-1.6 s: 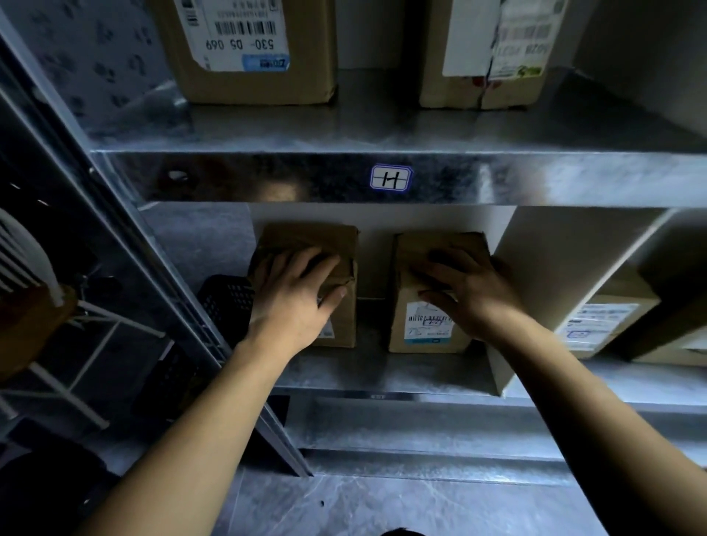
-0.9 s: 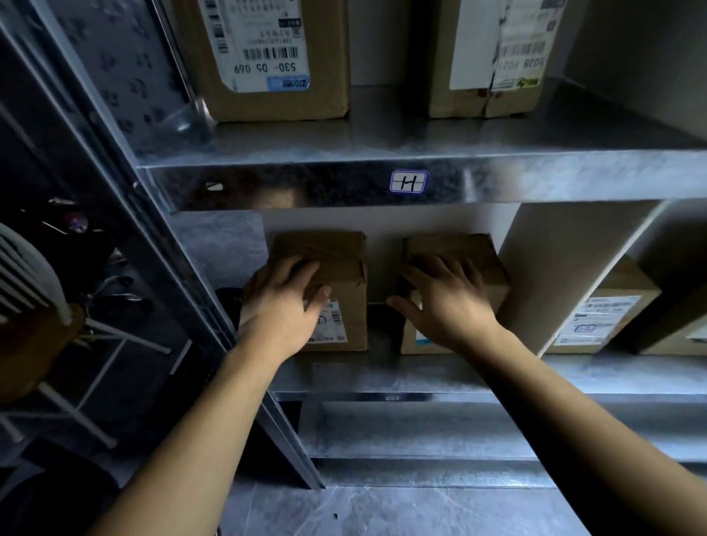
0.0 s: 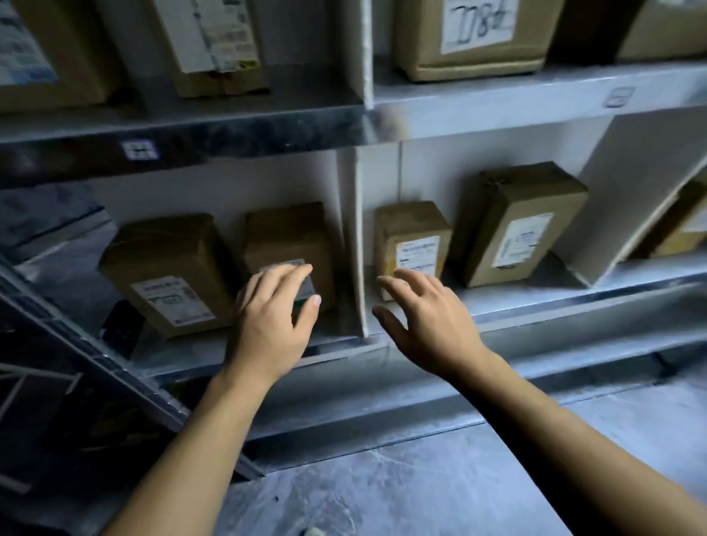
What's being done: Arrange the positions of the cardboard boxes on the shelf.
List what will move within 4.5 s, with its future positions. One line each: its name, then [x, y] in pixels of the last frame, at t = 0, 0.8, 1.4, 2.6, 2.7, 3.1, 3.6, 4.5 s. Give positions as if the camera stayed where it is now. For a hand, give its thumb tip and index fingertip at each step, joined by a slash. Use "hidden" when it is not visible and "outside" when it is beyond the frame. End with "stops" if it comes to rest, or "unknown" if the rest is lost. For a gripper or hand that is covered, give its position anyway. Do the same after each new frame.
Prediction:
tall brown box with black writing on top: [519, 223] [519, 223] [508, 227] [559, 214] stops
left hand: [312, 296]/[304, 269] [468, 246]/[460, 221] [515, 217]/[511, 191] [446, 215]/[432, 193] [425, 227]/[409, 204] [410, 241]/[394, 224] [414, 246]/[396, 228] [653, 266]/[636, 240]
right hand: [379, 310]/[384, 284] [542, 234]/[548, 210] [549, 207]/[553, 182] [508, 204]/[498, 180] [478, 213]/[467, 187] [437, 234]/[430, 214] [442, 239]/[435, 218] outside

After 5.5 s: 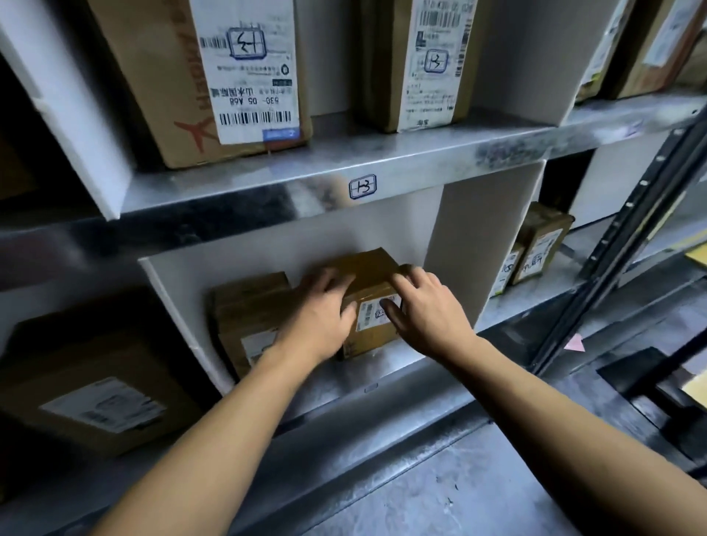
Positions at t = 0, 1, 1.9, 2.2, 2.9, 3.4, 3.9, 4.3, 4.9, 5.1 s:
small orange-brown box: [365, 301] [399, 292] [408, 286] stops
small tan taped box with worn label: [254, 323] [254, 323] [276, 327] [269, 328] [282, 333] [286, 332] [289, 338] [289, 338] hidden hidden
left hand: [355, 298]/[350, 270] [393, 291]/[385, 274] [287, 318]/[266, 291] [267, 332]/[245, 300] [278, 343]/[269, 315] [281, 332]/[268, 309] [454, 318]/[437, 292] [581, 295]/[568, 267] [542, 235]/[531, 214] [536, 235]/[530, 216]
right hand: [386, 302]/[394, 284] [421, 281]/[413, 263] [342, 294]/[329, 267] [297, 322]/[283, 292] [310, 328]/[300, 304] [336, 320]/[326, 296] [499, 320]/[490, 299] [595, 289]/[588, 268] [571, 228]/[565, 213] [557, 224]/[547, 211]

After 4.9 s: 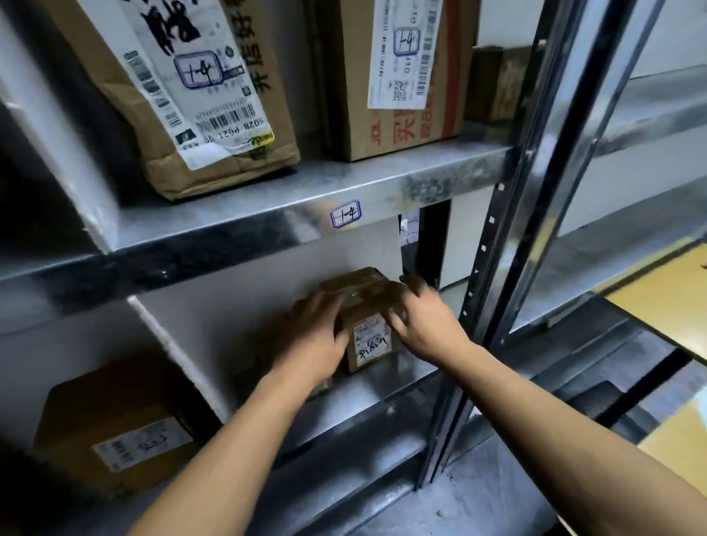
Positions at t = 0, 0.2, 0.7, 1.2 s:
small taped brown box with handwritten label: [362, 317] [363, 315] [384, 311] [386, 314]
left hand: [347, 326]/[341, 294] [352, 321]/[349, 293] [379, 319]/[371, 298] [383, 323]/[372, 298]
right hand: [389, 312]/[391, 288] [379, 304]/[374, 283] [409, 302]/[398, 279] [412, 305]/[401, 282]

